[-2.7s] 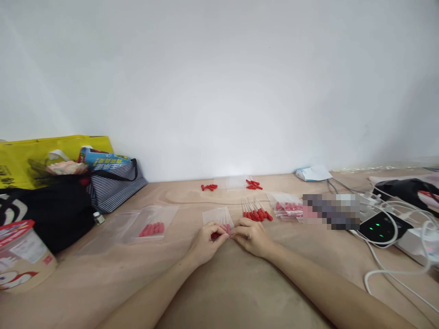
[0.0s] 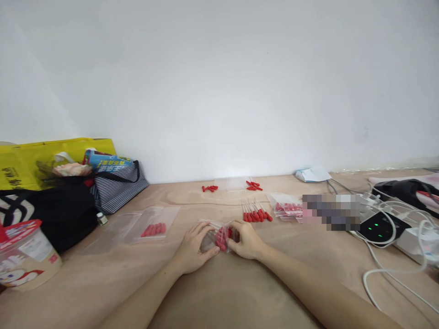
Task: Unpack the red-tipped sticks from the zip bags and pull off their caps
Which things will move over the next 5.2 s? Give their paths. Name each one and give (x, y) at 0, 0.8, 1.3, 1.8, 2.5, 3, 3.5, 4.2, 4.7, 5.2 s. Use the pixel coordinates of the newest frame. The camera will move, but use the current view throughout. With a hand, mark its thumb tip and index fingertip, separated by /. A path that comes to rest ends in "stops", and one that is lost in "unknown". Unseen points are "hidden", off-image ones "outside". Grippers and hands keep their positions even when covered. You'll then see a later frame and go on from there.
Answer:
bunch of red-tipped sticks: hidden hidden (227, 232) (232, 227) (253, 224) (246, 213) stops
red-tipped stick: hidden hidden hidden hidden hidden hidden hidden (234, 213) (214, 209) (214, 209)
right hand: (230, 241)/(223, 235) (231, 243)/(229, 235) (231, 243)/(225, 235) (237, 235)/(230, 226) (259, 223)/(261, 223) (249, 210)/(243, 209) (244, 216)/(244, 214) (242, 222)/(242, 219) (229, 250)/(228, 245) (229, 249)/(225, 243)

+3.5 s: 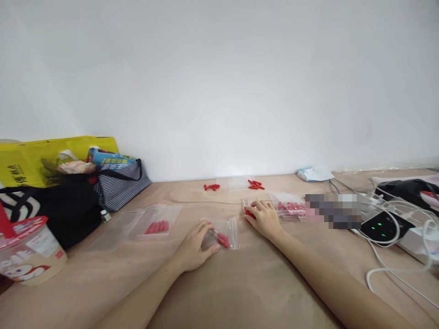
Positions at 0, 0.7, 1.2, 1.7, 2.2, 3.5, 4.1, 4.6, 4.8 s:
red-tipped stick: hidden (238, 211) (219, 206) (219, 206) (219, 206) (219, 206) (215, 191) (240, 213) (237, 212)
pair of red-tipped sticks: (220, 238) (221, 239) (224, 242) (223, 238) (229, 236) (242, 210) stops
left hand: (217, 246)/(216, 231) (217, 245)/(216, 232) (216, 240)/(216, 234) (215, 239)/(215, 234) (215, 239)/(216, 231) (204, 217)/(204, 211) (210, 195)/(213, 194) (235, 216)/(237, 215) (231, 215)/(234, 211)
right hand: (247, 214)/(246, 212) (244, 221)/(244, 217) (231, 248)/(230, 242) (231, 247)/(227, 241) (234, 242)/(237, 239) (241, 217)/(235, 216) (243, 219)/(239, 218) (256, 222)/(251, 220) (255, 223)/(250, 221)

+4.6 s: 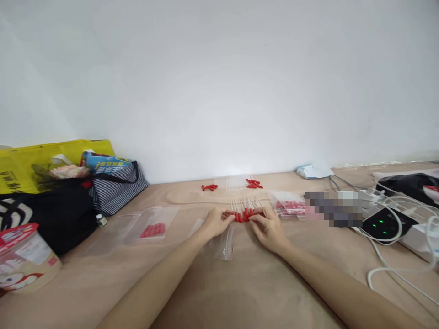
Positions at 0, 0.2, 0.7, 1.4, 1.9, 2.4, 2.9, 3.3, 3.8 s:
clear zip bag: (216, 244) (216, 244) (214, 241) (211, 257) (136, 229) (131, 236) stops
clear zip bag: (155, 224) (155, 224) (155, 224) (155, 224) (155, 224) (155, 225) (204, 230) (212, 235) (225, 250)
left hand: (233, 216)/(235, 216) (228, 215)/(232, 211) (215, 251)/(219, 232) (217, 234)/(213, 233) (134, 212)/(127, 213) (157, 238)/(164, 238) (218, 236)/(219, 239) (215, 248)/(219, 227) (233, 259)/(231, 238)
right hand: (254, 222)/(248, 220) (253, 223)/(247, 221) (235, 252)/(227, 235) (233, 253)/(230, 249) (234, 253)/(231, 250) (235, 253)/(232, 250) (235, 252)/(232, 250) (237, 244)/(233, 245) (245, 241)/(245, 246)

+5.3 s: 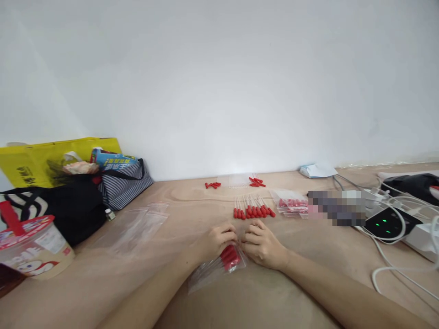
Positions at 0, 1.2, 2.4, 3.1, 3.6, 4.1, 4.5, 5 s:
clear zip bag: (217, 266) (220, 252) (221, 246) (222, 245) (219, 243) (215, 237) (212, 230) (213, 231)
bunch of red-tipped sticks: hidden hidden (224, 245) (228, 243) (238, 236) (249, 213) (242, 201) (241, 207)
pair of red-tipped sticks: hidden hidden hidden hidden hidden (217, 236) (210, 228) (212, 229)
left hand: (234, 239)/(237, 246) (232, 264)/(234, 237) (221, 255)/(226, 243) (224, 254)/(227, 243) (222, 250)/(224, 241) (216, 244)/(218, 232) (212, 236)/(209, 223) (215, 239)/(212, 223)
right hand: (242, 245)/(243, 251) (249, 248)/(244, 249) (236, 256)/(229, 240) (236, 255)/(235, 245) (246, 240)/(247, 229) (258, 206)/(261, 204) (245, 206)/(241, 205) (238, 215)/(241, 212)

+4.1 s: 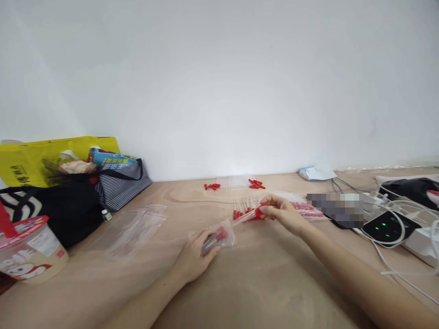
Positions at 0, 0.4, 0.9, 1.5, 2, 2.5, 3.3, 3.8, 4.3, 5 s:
clear zip bag: (215, 239) (211, 233) (212, 234) (224, 253) (225, 254) (226, 253) (205, 254) (146, 230) stops
bunch of red-tipped sticks: (250, 216) (243, 203) (242, 210) (244, 211) (244, 211) (244, 211) hidden hidden hidden hidden
pair of red-tipped sticks: (217, 239) (209, 230) (211, 231) (228, 249) (230, 254) (241, 241) (242, 198) (229, 210) stops
left hand: (216, 247)/(217, 235) (211, 239)/(209, 225) (214, 242)/(211, 225) (221, 252)/(231, 242) (226, 264)/(232, 241) (226, 263)/(228, 237) (200, 237)/(193, 240) (143, 225)/(137, 215) (156, 212)/(146, 208) unknown
right hand: (259, 209)/(262, 206) (245, 209)/(241, 207) (238, 217)/(241, 215) (238, 247)/(237, 250) (234, 263)/(237, 250) (243, 254)/(241, 242) (240, 201)/(238, 198) (227, 219)/(226, 219) (232, 227)/(229, 223) (296, 205)/(294, 207)

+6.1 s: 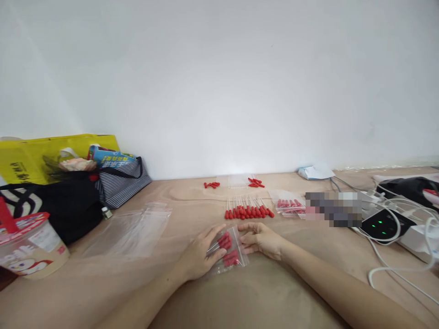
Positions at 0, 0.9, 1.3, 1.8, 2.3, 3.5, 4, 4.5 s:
left hand: (223, 250)/(226, 226) (228, 236)/(238, 242) (227, 236)/(236, 239) (227, 236)/(235, 240) (227, 238)/(233, 242) (227, 236)/(233, 232) (227, 236)/(234, 234) (228, 237)/(237, 241)
right hand: (239, 242)/(238, 232) (238, 249)/(235, 230) (240, 251)/(236, 249) (242, 251)/(238, 255) (243, 252)/(238, 254) (241, 253)/(236, 254) (239, 255)/(238, 256) (240, 243)/(238, 246)

